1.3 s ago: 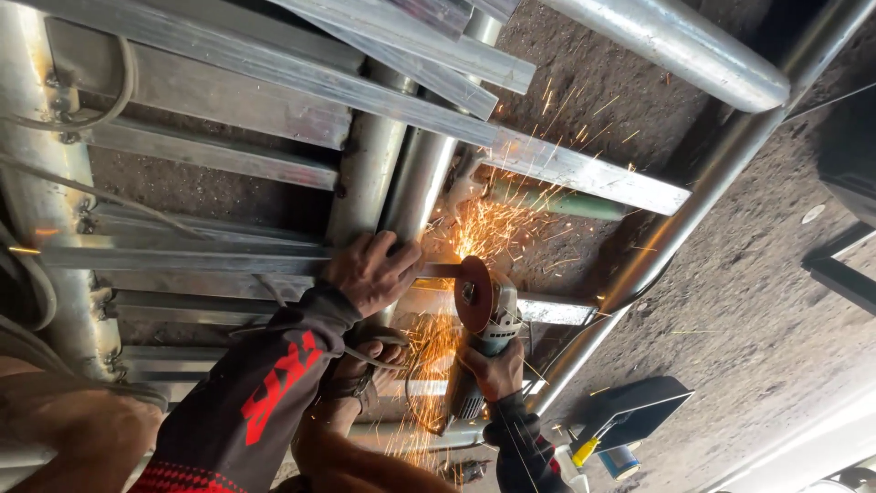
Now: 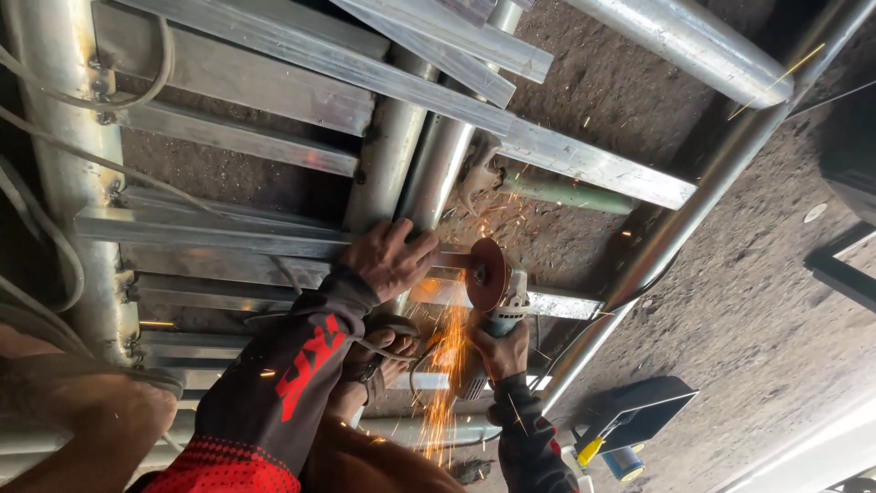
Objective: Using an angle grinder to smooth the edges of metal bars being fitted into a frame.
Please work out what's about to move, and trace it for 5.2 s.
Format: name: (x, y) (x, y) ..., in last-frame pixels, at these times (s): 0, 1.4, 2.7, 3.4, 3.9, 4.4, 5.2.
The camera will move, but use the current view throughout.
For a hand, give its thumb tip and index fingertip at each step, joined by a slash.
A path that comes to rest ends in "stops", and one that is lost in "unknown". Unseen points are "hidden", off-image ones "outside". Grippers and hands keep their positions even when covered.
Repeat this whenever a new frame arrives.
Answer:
angle grinder: (495, 310) (492, 311) (492, 298) (512, 331) (505, 349) (512, 306) (500, 315)
square metal bar: (271, 242) (273, 240) (270, 236) (278, 230) (347, 275) (338, 287) (251, 185)
left hand: (423, 238)/(417, 256) (424, 238)/(421, 253) (422, 235)/(419, 243) (339, 237)/(352, 217) (422, 262)/(385, 271) (392, 261)/(349, 271) (410, 203)/(416, 182)
right hand: (464, 321)/(485, 322) (456, 319)/(479, 319) (471, 303)/(491, 296) (486, 335)/(501, 330) (476, 360)/(493, 351) (494, 329)/(532, 308) (466, 335)/(491, 323)

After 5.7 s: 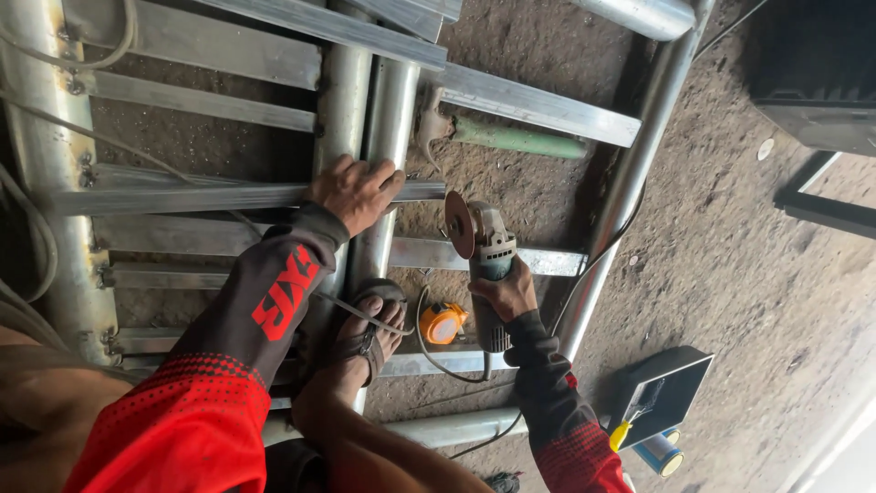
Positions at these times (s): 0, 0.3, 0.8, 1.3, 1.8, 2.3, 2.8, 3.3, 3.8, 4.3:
angle grinder: (490, 260) (491, 263) (493, 260) (494, 255) (493, 248) (491, 246) (504, 236) (488, 230) (488, 220) (490, 219)
square metal bar: (250, 197) (254, 200) (258, 199) (256, 200) (258, 199) (260, 200) (278, 216) (298, 226) (311, 223) (300, 225)
left hand: (394, 191)/(389, 179) (394, 191)/(388, 181) (394, 190)/(390, 179) (392, 187)/(393, 180) (396, 196)/(388, 184) (396, 196)/(390, 184) (397, 191)/(390, 168) (395, 198)/(405, 170) (401, 195)/(412, 167) (402, 196)/(405, 173)
right hand: (464, 285)/(485, 268) (468, 285)/(488, 268) (470, 286)/(490, 268) (477, 281)/(496, 265) (470, 276)/(492, 260) (471, 278)/(492, 262) (476, 260)/(492, 249) (464, 247)/(476, 240) stops

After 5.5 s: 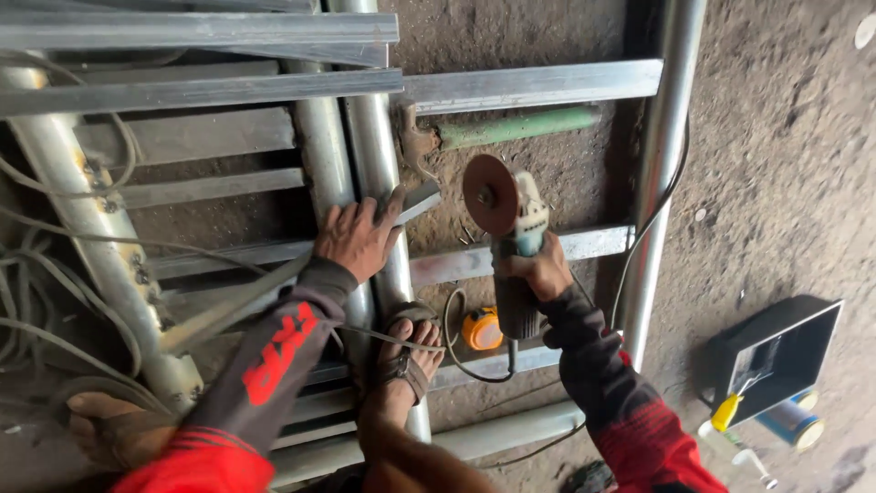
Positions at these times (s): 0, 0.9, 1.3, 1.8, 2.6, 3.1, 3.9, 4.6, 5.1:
angle grinder: (517, 236) (509, 279) (507, 278) (503, 275) (497, 273) (523, 266) (512, 280) (507, 271) (507, 270)
square metal bar: (304, 266) (255, 242) (257, 242) (258, 240) (263, 239) (264, 229) (254, 228) (260, 233) (261, 235)
right hand: (485, 264)/(505, 243) (486, 303)/(506, 284) (488, 302)/(506, 280) (483, 299)/(501, 283) (467, 296)/(497, 275) (493, 288)/(522, 275) (477, 301)/(506, 287) (482, 296)/(504, 277) (485, 295)/(507, 276)

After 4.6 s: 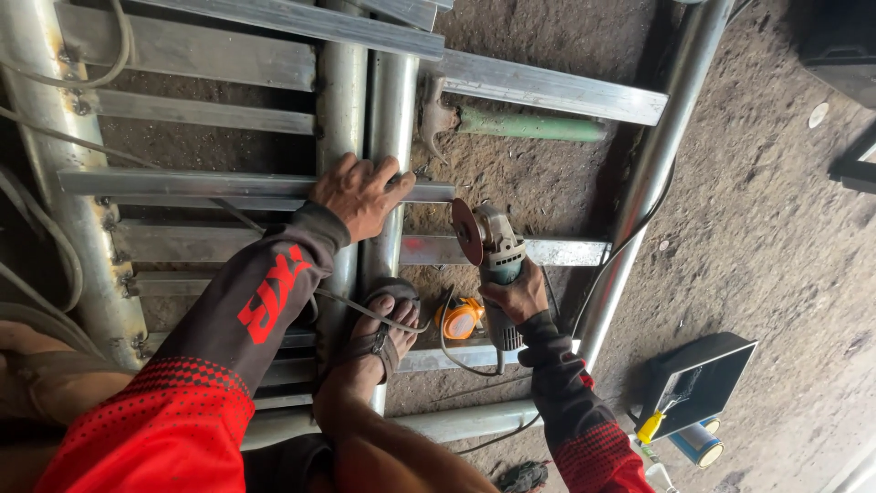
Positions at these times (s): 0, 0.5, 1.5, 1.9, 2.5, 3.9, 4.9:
angle grinder: (500, 266) (499, 264) (503, 254) (502, 249) (497, 244) (491, 222) (496, 222)
square metal bar: (257, 186) (257, 189) (262, 188) (264, 187) (296, 232) (302, 231) (293, 229)
left hand: (393, 192)/(403, 179) (393, 195)/(405, 180) (395, 199)/(405, 180) (394, 199)/(406, 182) (395, 211)/(410, 181) (399, 203)/(406, 189) (397, 205)/(397, 198)
right hand: (473, 286)/(494, 271) (476, 285)/(497, 271) (480, 278)/(499, 262) (474, 277)/(493, 263) (469, 263)/(482, 254) (468, 248)/(479, 242) (466, 245)/(488, 241)

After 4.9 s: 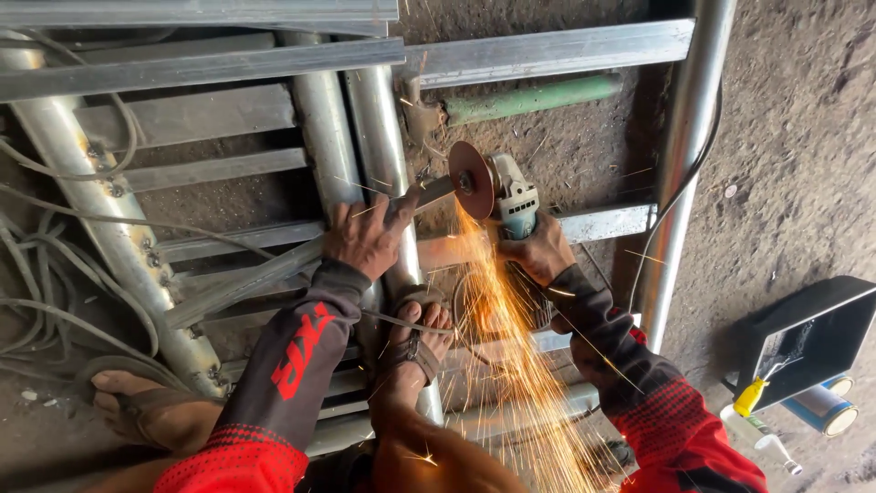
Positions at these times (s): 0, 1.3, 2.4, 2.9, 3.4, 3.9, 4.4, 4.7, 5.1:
angle grinder: (512, 212) (518, 273) (511, 274) (504, 268) (527, 271) (531, 297) (549, 293) (544, 297) (562, 300)
square metal bar: (309, 253) (256, 196) (258, 199) (258, 201) (263, 222) (428, 148) outside stops
square metal bar: hidden hidden hidden hidden hidden outside outside outside (112, 202)
left hand: (405, 212)/(405, 205) (401, 217)/(411, 196) (401, 215)/(412, 197) (403, 215)/(410, 194) (387, 208)/(403, 180) (412, 146)/(412, 95) outside outside (375, 151)/(393, 114)
right hand: (482, 241)/(507, 233) (496, 301)/(516, 283) (483, 301)/(505, 283) (482, 292)/(501, 278) (500, 284)/(522, 275) (523, 308)/(522, 302) (531, 313)/(530, 300) (536, 307)/(534, 297) (538, 312)/(555, 300)

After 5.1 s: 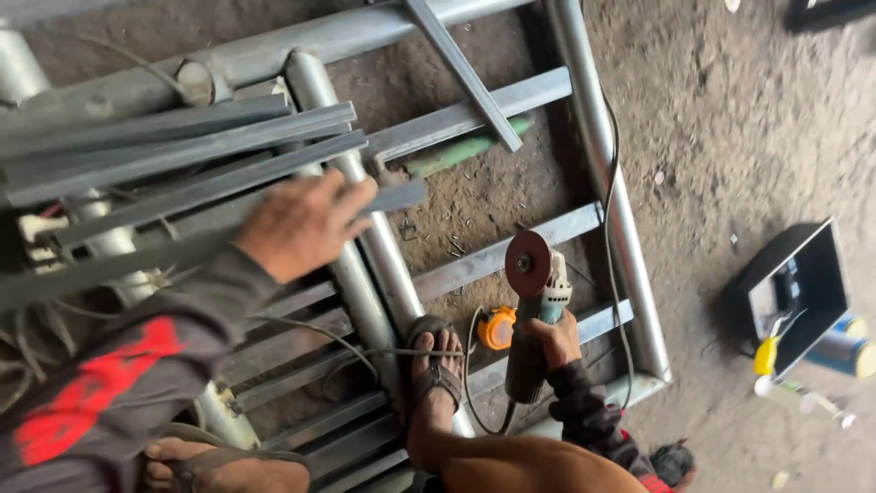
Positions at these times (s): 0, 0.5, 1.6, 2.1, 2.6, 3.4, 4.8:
angle grinder: (537, 308) (524, 305) (517, 349) (525, 283) (459, 273) (454, 279) (449, 264)
square metal bar: (454, 58) (454, 58) (452, 146) (264, 271) (202, 294) (198, 289) (208, 293)
square metal bar: (192, 249) (216, 277) hidden (178, 95) hidden hidden hidden
left hand: (354, 208)/(361, 179) (358, 229)/(363, 198) (394, 174)/(379, 168) (340, 264)/(313, 249) (337, 263)/(312, 253) (334, 262)/(316, 254) (340, 263)/(320, 250)
right hand: (519, 322)/(532, 312) (512, 325)/(518, 314) (506, 369)/(509, 362) (495, 302)/(519, 289) (436, 301)/(460, 283) (434, 300)/(455, 282) (436, 284)/(451, 274)

